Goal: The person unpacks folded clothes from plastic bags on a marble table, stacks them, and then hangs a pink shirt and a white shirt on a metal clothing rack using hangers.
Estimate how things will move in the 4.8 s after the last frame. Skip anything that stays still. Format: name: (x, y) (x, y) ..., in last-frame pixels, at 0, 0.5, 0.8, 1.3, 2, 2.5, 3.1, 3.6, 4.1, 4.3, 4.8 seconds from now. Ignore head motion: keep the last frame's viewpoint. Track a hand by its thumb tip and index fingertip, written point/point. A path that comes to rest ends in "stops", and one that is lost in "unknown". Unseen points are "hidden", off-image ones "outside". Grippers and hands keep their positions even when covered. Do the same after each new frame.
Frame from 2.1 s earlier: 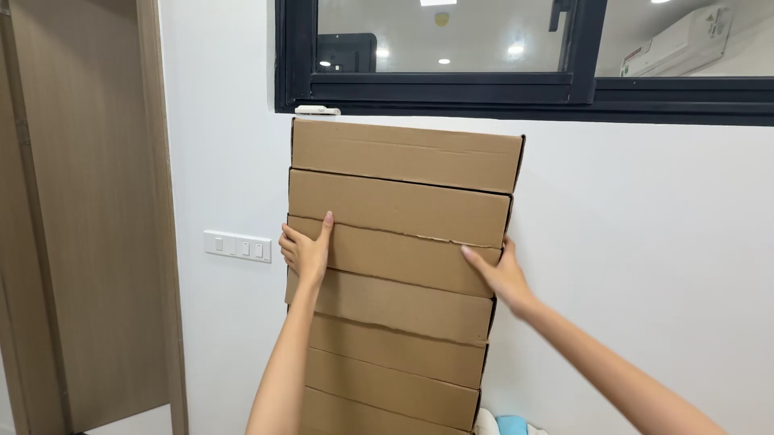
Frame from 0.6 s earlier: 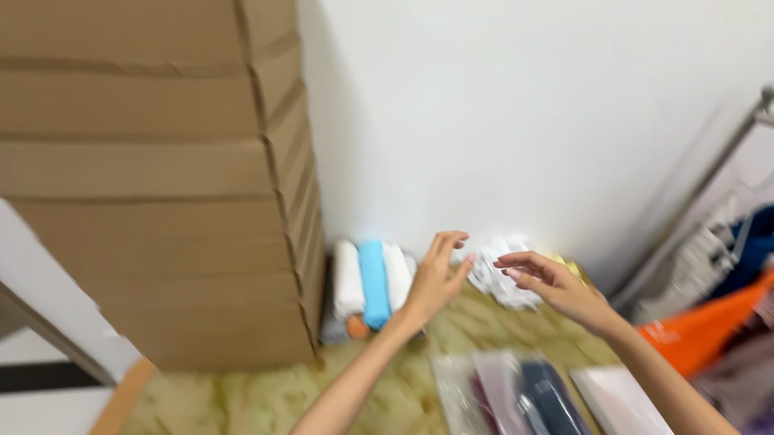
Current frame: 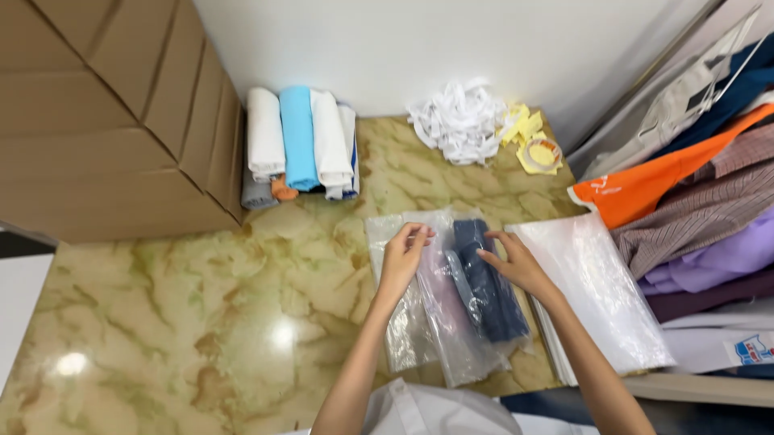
rolled blue jeans: (489, 280) (491, 277) (490, 281) (505, 278) (370, 278) (354, 280) (318, 294) stops
clear plastic zip bag: (466, 296) (481, 287) (484, 290) (504, 283) (343, 276) (247, 302) (193, 313) (203, 322) (188, 332) (226, 321) (230, 321)
left hand: (423, 228)/(431, 229) (412, 261)/(389, 259) (448, 279)/(430, 281) (475, 251)/(475, 252) (347, 265)/(347, 262) (221, 277)/(230, 271) (296, 292)/(300, 287) (277, 281)/(282, 276) (297, 263)/(298, 266) (257, 282)/(260, 281) (219, 286)/(214, 269)
right hand: (479, 253)/(484, 234) (460, 255)/(485, 226) (459, 256)/(485, 229) (479, 266)/(503, 259) (387, 255)/(392, 262) (347, 280)/(391, 259) (310, 229)/(329, 210) (309, 242)/(306, 253) (304, 246)/(301, 263) (378, 222)/(370, 233) (377, 216)/(368, 226)

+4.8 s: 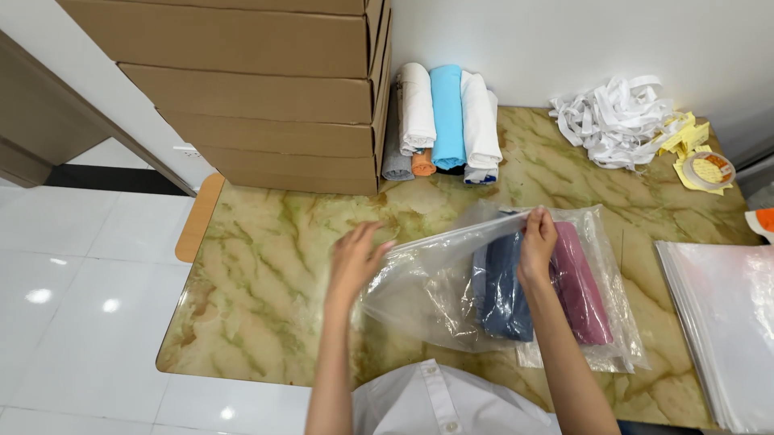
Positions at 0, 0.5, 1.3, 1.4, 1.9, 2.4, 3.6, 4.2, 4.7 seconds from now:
rolled blue jeans: (505, 280) (505, 280) (505, 280) (505, 280) (509, 273) (511, 274) (512, 272) (507, 270) (498, 264)
clear plastic zip bag: (447, 280) (442, 279) (436, 267) (435, 266) (439, 264) (439, 273) (443, 274) (443, 263) (437, 244)
left hand: (394, 246)/(386, 230) (465, 253)/(465, 238) (407, 246)/(402, 248) (390, 248)/(386, 250) (354, 217)/(390, 238) (430, 254)/(426, 253) (436, 287)/(414, 273) (384, 248)/(392, 248) (384, 225)/(384, 234)
right hand: (540, 208)/(527, 217) (520, 213)/(503, 224) (489, 218)/(495, 211) (489, 224)/(494, 217) (514, 256)/(538, 251) (518, 255)/(537, 261) (527, 256)/(536, 255) (534, 260)/(536, 268) (547, 251)/(543, 255)

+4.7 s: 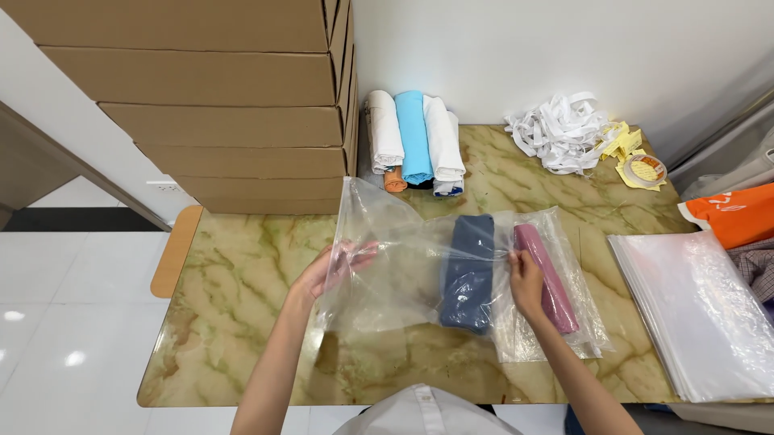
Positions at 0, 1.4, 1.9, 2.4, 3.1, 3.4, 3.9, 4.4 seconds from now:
rolled blue jeans: (468, 273) (447, 279) (441, 261) (389, 256) (437, 245) (512, 220) (560, 173) (515, 142)
clear plastic zip bag: (411, 260) (408, 282) (444, 260) (492, 256) (535, 282) (528, 286) stops
left hand: (357, 243)/(358, 252) (447, 241)/(445, 258) (438, 264)/(430, 236) (381, 238)/(382, 231) (438, 223)/(437, 222) (528, 192)/(497, 199) (557, 153)/(512, 168) (489, 165)/(486, 169)
right hand: (510, 257)/(507, 262) (503, 251)/(494, 256) (545, 260)/(545, 257) (617, 266)/(613, 266) (648, 259)/(665, 240) (616, 223)/(623, 210) (555, 188)/(566, 178) (512, 149)/(522, 147)

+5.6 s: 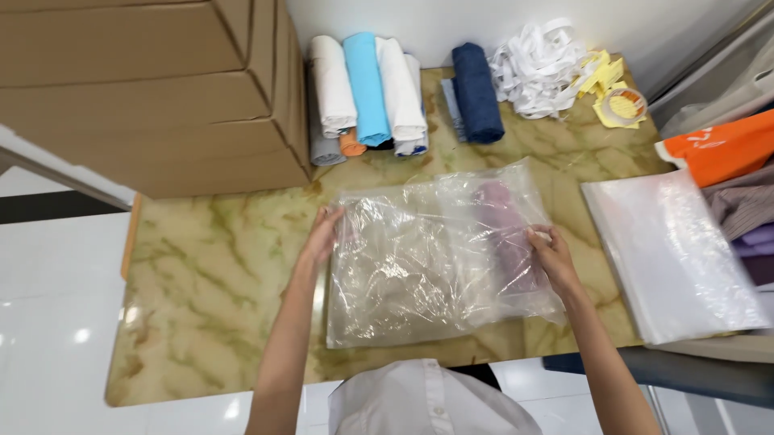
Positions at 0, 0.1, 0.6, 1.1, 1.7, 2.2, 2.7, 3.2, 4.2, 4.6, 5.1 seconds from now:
clear plastic zip bag: (438, 256) (424, 256) (382, 263) (380, 276) (372, 268) (366, 261) (351, 261) (347, 257) (352, 263) (357, 265) (402, 259)
left hand: (345, 205)/(337, 208) (314, 194)/(322, 197) (268, 220)/(259, 214) (275, 209)/(282, 218) (262, 196)/(269, 207) (259, 196)/(263, 199) (348, 219)/(340, 197) (337, 224)/(325, 206) (290, 295)/(277, 279) (268, 276)/(261, 276) (437, 267)/(435, 266)
right hand: (533, 230)/(533, 228) (514, 232)/(515, 229) (480, 245)/(480, 241) (502, 243)/(499, 242) (461, 194)/(477, 191) (459, 177)/(457, 179) (344, 217)/(346, 197) (393, 236)/(398, 215) (423, 285)/(428, 263) (435, 272)/(436, 267) (445, 250)/(439, 261)

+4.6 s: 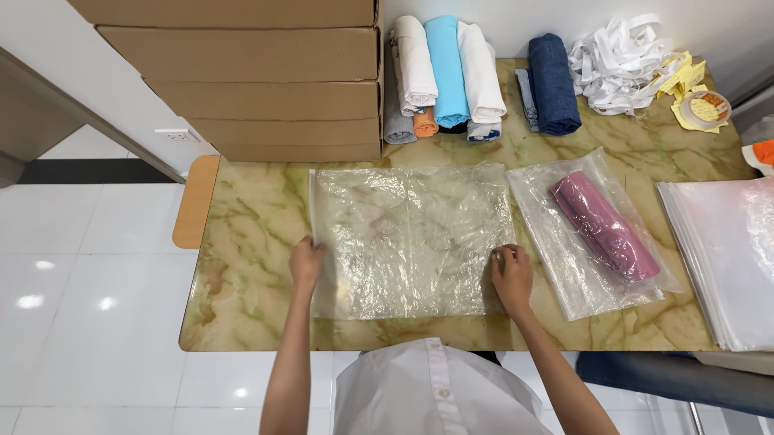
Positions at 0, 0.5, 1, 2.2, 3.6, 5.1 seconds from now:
clear plastic zip bag: (411, 243) (458, 241) (461, 241) (459, 244) (723, 252) (734, 251)
left hand: (325, 245)/(317, 245) (500, 248)/(495, 249) (453, 240)/(450, 219) (421, 225)/(418, 226) (676, 228)/(666, 224) (714, 233)/(694, 201)
right hand: (494, 256)/(495, 251) (509, 233)/(497, 246) (500, 253)/(506, 256) (482, 238)/(496, 240) outside (748, 277)/outside

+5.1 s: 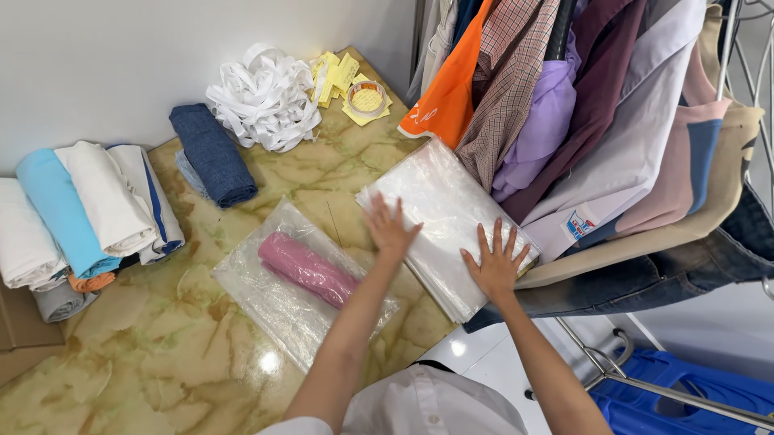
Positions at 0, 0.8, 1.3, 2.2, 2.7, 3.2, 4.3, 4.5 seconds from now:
clear plastic zip bag: (302, 284) (307, 291) (305, 295) (221, 369) (208, 386) (160, 397) outside outside
rolled pink garment: (310, 269) (316, 275) (316, 279) (135, 416) outside stops
left hand: (423, 224)/(398, 199) (342, 266)/(330, 249) (291, 300)/(289, 293) (112, 420)/(112, 410) (165, 391)/(155, 374) (296, 369)/(293, 374) (269, 396)/(274, 395) (270, 398)/(276, 396)
right hand: (462, 250)/(479, 224) (427, 270)/(443, 242) (332, 314)/(352, 271) (299, 325)/(318, 299) (320, 332)/(329, 322) (278, 410)/(283, 389) (262, 412)/(261, 415) (263, 414)/(263, 420)

